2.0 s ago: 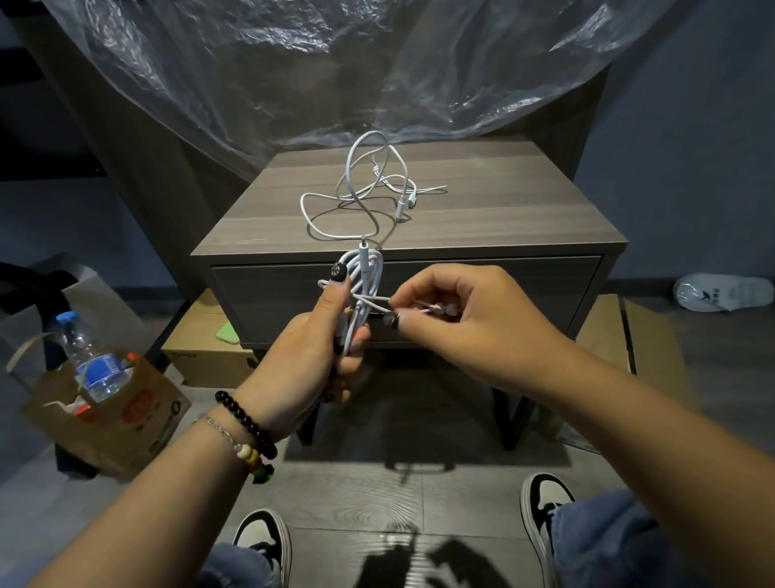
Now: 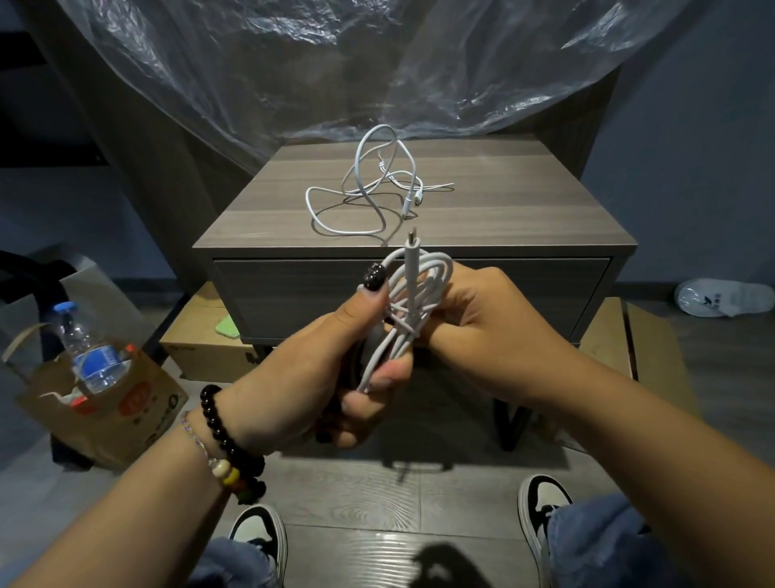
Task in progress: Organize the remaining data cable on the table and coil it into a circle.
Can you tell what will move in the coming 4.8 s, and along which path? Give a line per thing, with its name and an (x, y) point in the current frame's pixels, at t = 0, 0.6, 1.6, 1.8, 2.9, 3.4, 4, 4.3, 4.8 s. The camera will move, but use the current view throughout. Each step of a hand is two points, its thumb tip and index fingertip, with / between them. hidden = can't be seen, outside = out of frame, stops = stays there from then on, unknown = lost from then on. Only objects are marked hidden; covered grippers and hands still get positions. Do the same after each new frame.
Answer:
white data cable bundled with a tie: (406, 315) (369, 285) (333, 237) (369, 283) (388, 388) (374, 347) (366, 287) (379, 287) (395, 305)
left hand: (370, 226)/(355, 319) (349, 249)/(373, 328) (276, 217)/(323, 295) (358, 230)/(370, 346) (398, 384)/(354, 414) (387, 361)/(383, 375) (359, 307)/(382, 292) (380, 321)/(398, 290) (383, 324)/(424, 284)
right hand: (402, 320)/(370, 319) (400, 316)/(401, 320) (427, 286)/(457, 356) (448, 304)/(492, 349) (426, 344)/(427, 328) (443, 319)/(449, 306) (462, 326)/(438, 314) (445, 336)/(423, 313) (426, 325)/(421, 256)

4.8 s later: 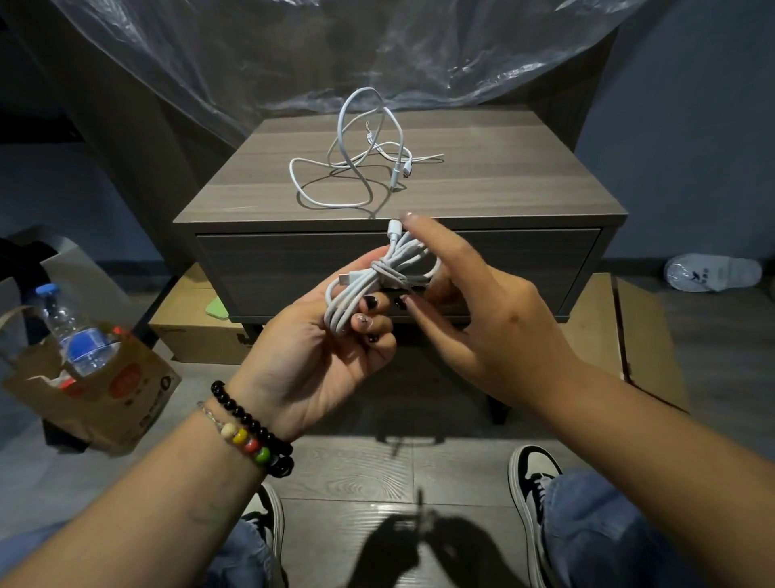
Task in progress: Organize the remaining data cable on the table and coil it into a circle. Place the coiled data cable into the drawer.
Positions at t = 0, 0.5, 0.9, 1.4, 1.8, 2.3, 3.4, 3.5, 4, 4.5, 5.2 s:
white data cable bundled with a tie: (380, 274) (400, 306) (412, 321) (392, 287) (388, 288) (391, 284) (468, 249) (460, 252) (419, 276) (424, 313) (350, 306)
wooden drawer with black handle: (397, 276) (397, 276) (397, 276) (397, 276) (397, 276) (397, 276) (391, 278) (390, 284) (397, 345) (388, 393) (390, 425)
left hand: (368, 293)/(410, 251) (373, 307)/(389, 274) (401, 349)/(405, 308) (373, 290)/(368, 287) (363, 270)/(374, 286) (366, 276)/(393, 293) (387, 288)/(399, 285) (385, 297)/(398, 296) (362, 353)/(360, 371) (272, 306)/(269, 275) (281, 329)/(258, 349)
right hand: (413, 295)/(407, 222) (430, 307)/(426, 293) (427, 328)/(418, 308) (414, 301)/(412, 274) (415, 279)/(409, 273) (412, 284)/(409, 267) (480, 249)/(492, 224) (473, 253)/(483, 228) (436, 280)/(435, 254) (441, 313)/(432, 289) (356, 300)/(356, 306)

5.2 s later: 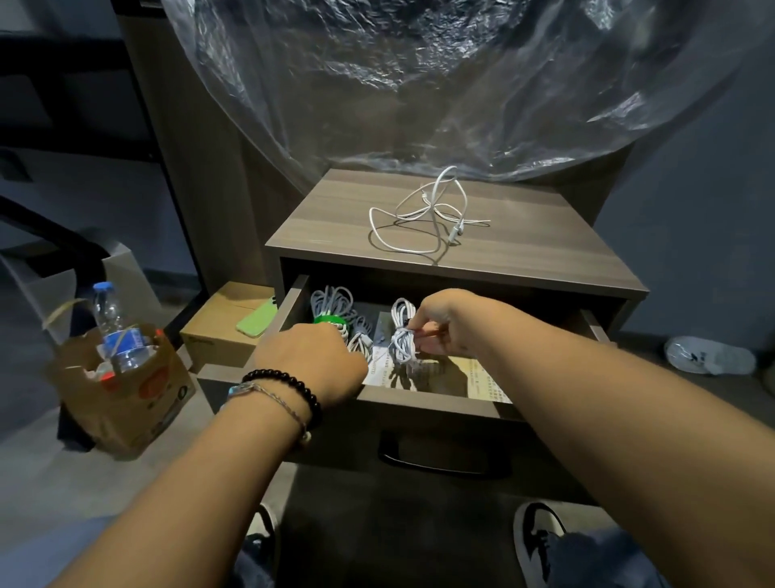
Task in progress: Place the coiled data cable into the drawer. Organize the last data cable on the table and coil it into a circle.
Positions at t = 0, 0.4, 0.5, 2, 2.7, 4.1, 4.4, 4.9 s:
white data cable bundled with a tie: (403, 336) (385, 348) (384, 350) hidden hidden hidden hidden hidden
white data cable: (423, 216) (423, 216) (423, 216) (423, 216) (423, 216) (468, 210) (451, 229) (535, 221)
wooden drawer with black handle: (442, 444) (440, 449) (442, 450) (455, 355) (452, 318) stops
left hand: (355, 346)/(335, 360) (358, 343)/(338, 358) (359, 342)/(338, 359) (432, 324)/(394, 243) (428, 286)/(390, 259) (446, 214)/(470, 187) (423, 195)/(439, 157) (441, 257)/(441, 202)
right hand: (410, 332)/(409, 337) (395, 335)/(397, 335) (394, 338)/(396, 337) (470, 335)/(499, 260) (478, 295)/(501, 255) (484, 227)/(517, 144) (470, 216)/(501, 152) (590, 147)/(550, 168)

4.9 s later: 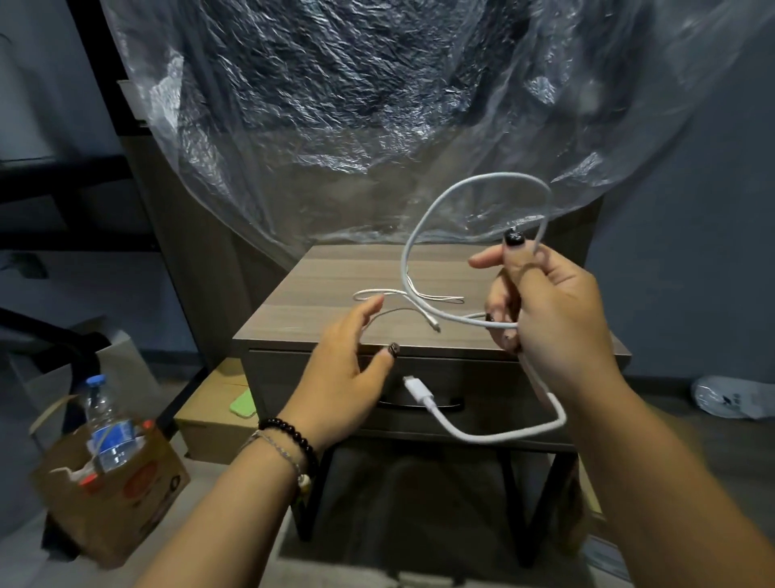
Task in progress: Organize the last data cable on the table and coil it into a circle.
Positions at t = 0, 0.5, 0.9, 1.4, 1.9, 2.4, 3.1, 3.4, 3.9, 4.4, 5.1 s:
white data cable: (478, 309) (560, 317) (530, 364) (476, 382) (444, 422) (466, 373) (416, 411) (437, 406) (431, 416) (414, 429) (421, 411)
left hand: (393, 348)/(389, 292) (384, 319)/(348, 327) (423, 340)/(396, 320) (439, 377)/(432, 329) (406, 373)/(409, 434) (369, 325)/(404, 326) (305, 277)/(342, 290) (312, 286)/(348, 287) (333, 329)/(367, 349) (394, 393)/(418, 424) (390, 370)/(392, 423)
right hand: (513, 239)/(475, 264) (572, 269)/(548, 278) (547, 330)/(530, 337) (484, 355)/(487, 344) (429, 411)/(415, 385) (452, 380)/(440, 405) (428, 438)/(429, 470) (454, 428)/(462, 455) (462, 414)/(455, 407) (420, 394)/(418, 387) (427, 384)/(448, 388)

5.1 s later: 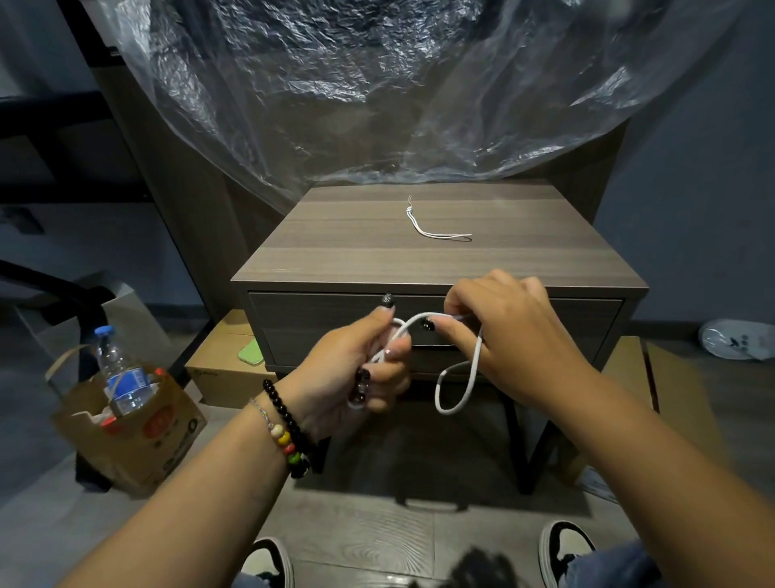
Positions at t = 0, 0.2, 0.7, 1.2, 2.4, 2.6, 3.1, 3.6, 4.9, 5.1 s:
white data cable: (426, 346) (431, 337) (445, 337) (405, 369) (366, 371) (393, 381) (369, 386) (368, 370) (425, 359) (410, 347)
left hand: (393, 302)/(397, 353) (357, 277)/(365, 320) (352, 282)/(378, 296) (363, 281)/(403, 283) (324, 249)/(328, 257) (313, 251)/(352, 268) (352, 254)/(388, 281) (298, 246)/(338, 256) (429, 307)/(439, 359) (410, 287)/(421, 346)
right hand: (433, 316)/(455, 321) (443, 314)/(451, 316) (461, 292)/(447, 292) (410, 349)/(388, 334) (445, 350)/(444, 360) (500, 334)/(489, 345) (444, 381)/(430, 379) (399, 394)/(382, 420) (435, 327)/(433, 333) (428, 315)/(434, 319)

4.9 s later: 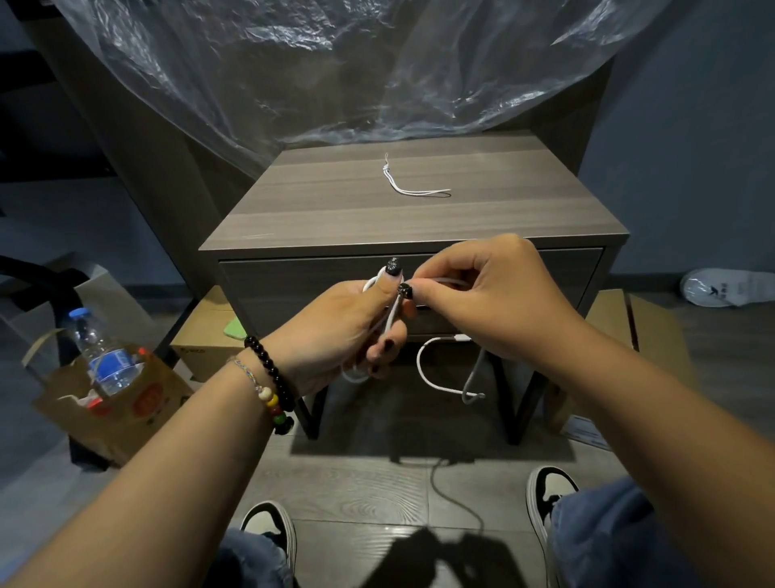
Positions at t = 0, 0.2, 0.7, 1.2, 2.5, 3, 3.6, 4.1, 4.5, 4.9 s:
white data cable: (400, 315) (382, 303) (325, 277) (367, 299) (289, 270) (340, 283) (390, 328) (394, 332) (380, 292) (381, 314)
left hand: (402, 261)/(414, 315) (380, 240)/(393, 301) (307, 219)/(325, 256) (368, 239)/(406, 295) (251, 218)/(296, 219) (335, 223)/(364, 251) (402, 279)/(436, 322) (422, 285)/(426, 332) (391, 268)/(399, 311) (365, 253)/(400, 325)
right hand: (409, 282)/(406, 288) (400, 269)/(407, 274) (462, 237)/(438, 256) (416, 306)/(399, 291) (417, 330)/(384, 328) (439, 293)/(431, 292) (435, 293)/(429, 287) (460, 271)/(465, 279) (475, 265)/(473, 281) (430, 276)/(413, 268)

